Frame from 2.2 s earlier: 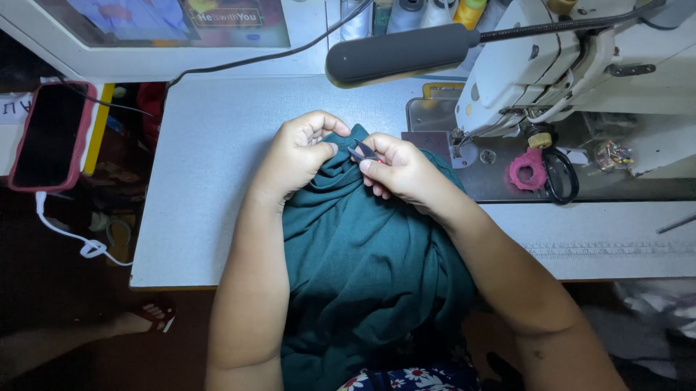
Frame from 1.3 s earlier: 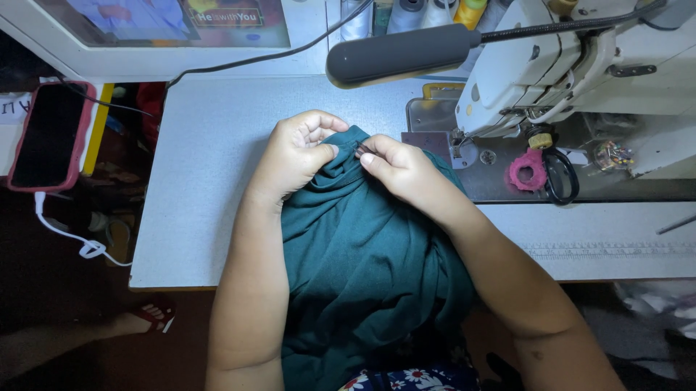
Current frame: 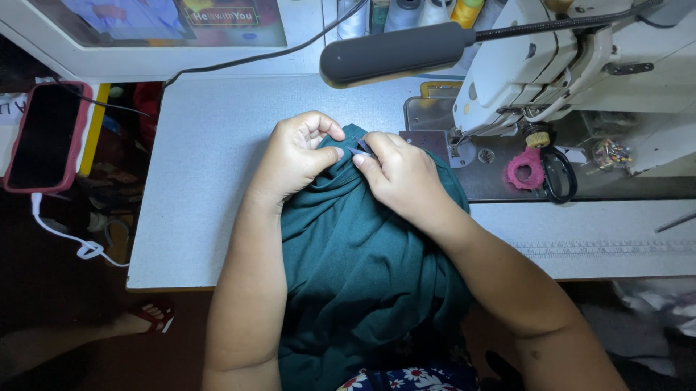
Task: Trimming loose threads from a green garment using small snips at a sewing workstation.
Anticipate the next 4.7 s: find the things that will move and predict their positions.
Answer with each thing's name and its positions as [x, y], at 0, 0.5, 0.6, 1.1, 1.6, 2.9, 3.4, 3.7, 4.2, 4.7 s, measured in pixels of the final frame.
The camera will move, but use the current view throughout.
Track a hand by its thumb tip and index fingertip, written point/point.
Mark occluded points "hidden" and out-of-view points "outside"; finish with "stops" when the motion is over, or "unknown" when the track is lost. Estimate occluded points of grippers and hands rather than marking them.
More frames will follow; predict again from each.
right hand: [359, 153]/[363, 142] [359, 156]/[365, 141] [359, 156]/[365, 140] [358, 157]/[365, 140] [360, 153]/[366, 138] stops

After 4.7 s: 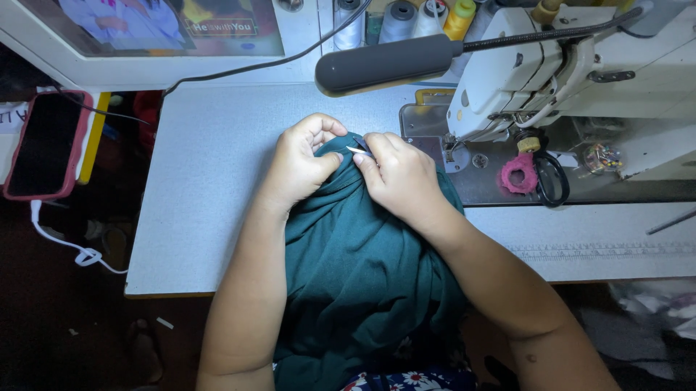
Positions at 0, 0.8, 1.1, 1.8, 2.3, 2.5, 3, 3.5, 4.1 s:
right hand: [359, 154]/[365, 140] [358, 156]/[364, 142] [360, 153]/[365, 139] [359, 157]/[362, 149] [360, 158]/[360, 152] stops

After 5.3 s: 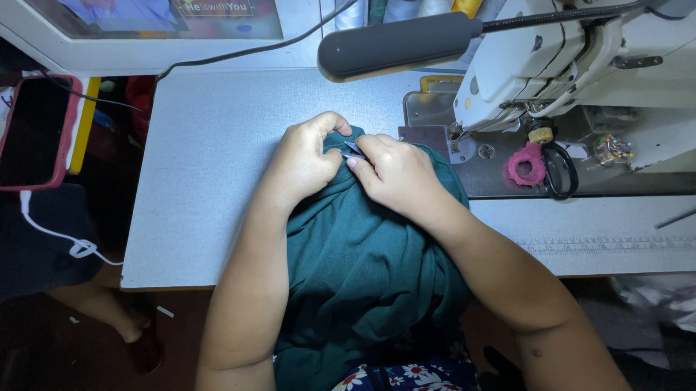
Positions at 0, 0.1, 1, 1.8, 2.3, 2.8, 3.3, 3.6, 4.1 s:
right hand: [352, 158]/[356, 145] [352, 158]/[356, 145] [350, 160]/[355, 150] [350, 163]/[355, 154] [350, 165]/[356, 157] stops

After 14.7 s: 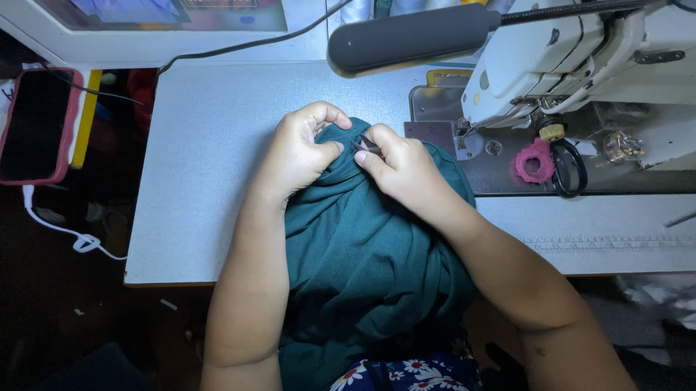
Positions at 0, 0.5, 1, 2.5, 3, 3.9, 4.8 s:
right hand: [362, 150]/[365, 153] [362, 149]/[365, 153] [363, 147]/[364, 149] [360, 151]/[354, 164] [361, 152]/[354, 165] [361, 152]/[354, 170] [364, 146]/[356, 165]

